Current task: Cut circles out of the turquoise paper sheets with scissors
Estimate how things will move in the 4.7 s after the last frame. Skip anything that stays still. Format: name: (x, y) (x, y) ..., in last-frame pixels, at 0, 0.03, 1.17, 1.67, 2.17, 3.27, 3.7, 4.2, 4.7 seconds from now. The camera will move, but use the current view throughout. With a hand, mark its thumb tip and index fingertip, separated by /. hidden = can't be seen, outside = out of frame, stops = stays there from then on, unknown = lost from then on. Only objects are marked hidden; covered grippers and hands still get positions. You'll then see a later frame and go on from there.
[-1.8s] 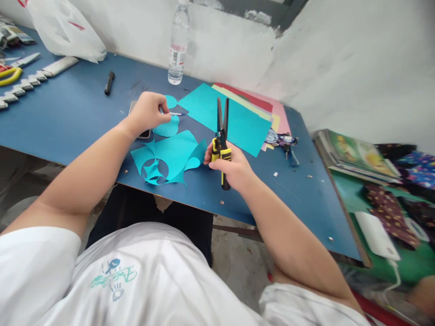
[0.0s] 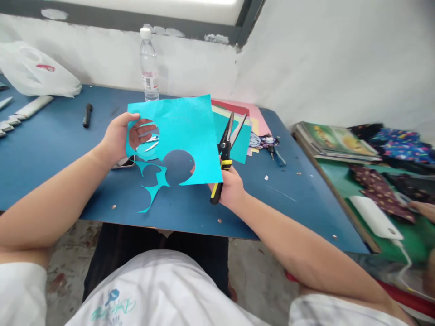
yellow and black scissors: hidden hidden (201, 132) (215, 118) (209, 123) (195, 129) (189, 144) (207, 149) (198, 156)
turquoise paper sheet with circular cutouts: (178, 140) (179, 141) (147, 124) (162, 128) (162, 126) (142, 121) (141, 110) (142, 113) (137, 93)
left hand: (141, 105)/(146, 111) (142, 107)/(148, 113) (147, 123)/(157, 126) (165, 158)/(169, 159) (157, 169)/(174, 161) (146, 124)/(142, 122) (151, 123)/(142, 117) (148, 120)/(142, 122) (157, 141)/(143, 154)

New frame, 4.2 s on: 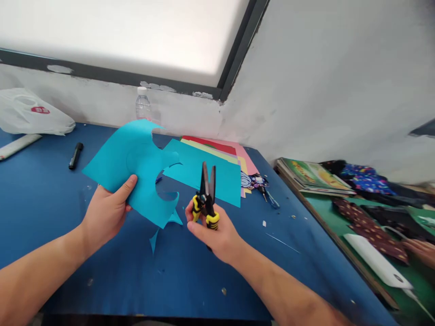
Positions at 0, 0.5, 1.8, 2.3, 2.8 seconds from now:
yellow and black scissors: (206, 201) (196, 206) (191, 209) (189, 212) (194, 206)
turquoise paper sheet with circular cutouts: (138, 168) (134, 152) (149, 156) (158, 160) (154, 156)
left hand: (144, 172)/(136, 169) (153, 196)/(136, 210) (143, 195)/(133, 215) (149, 197)/(134, 229) (152, 193)/(147, 197)
right hand: (184, 238)/(187, 214) (185, 235)/(183, 213) (183, 227)/(181, 206) (186, 226)/(180, 207) (189, 219)/(187, 201)

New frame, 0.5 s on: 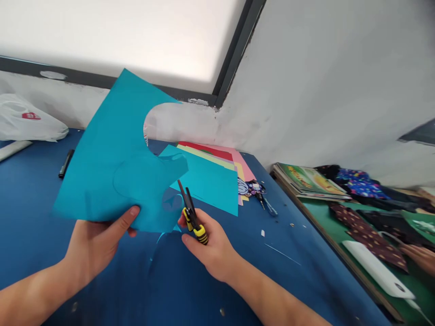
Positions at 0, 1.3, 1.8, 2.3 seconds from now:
yellow and black scissors: (192, 216) (186, 219) (185, 223) (190, 216)
turquoise paper sheet with circular cutouts: (126, 161) (142, 166) (151, 170) (147, 165)
left hand: (146, 208)/(128, 223) (134, 207)/(124, 229) (141, 210)/(125, 245) (145, 205)/(140, 208)
right hand: (181, 249)/(179, 224) (178, 239)/(176, 217) (182, 238)/(176, 217) (185, 231)/(183, 211)

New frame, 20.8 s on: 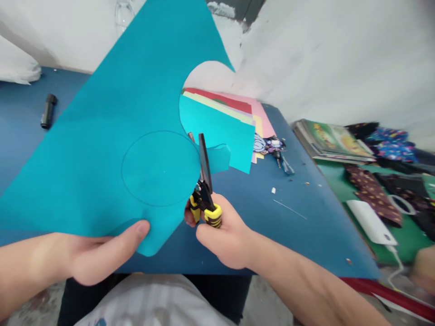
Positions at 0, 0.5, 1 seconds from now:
turquoise paper sheet with circular cutouts: hidden (136, 136) (134, 159)

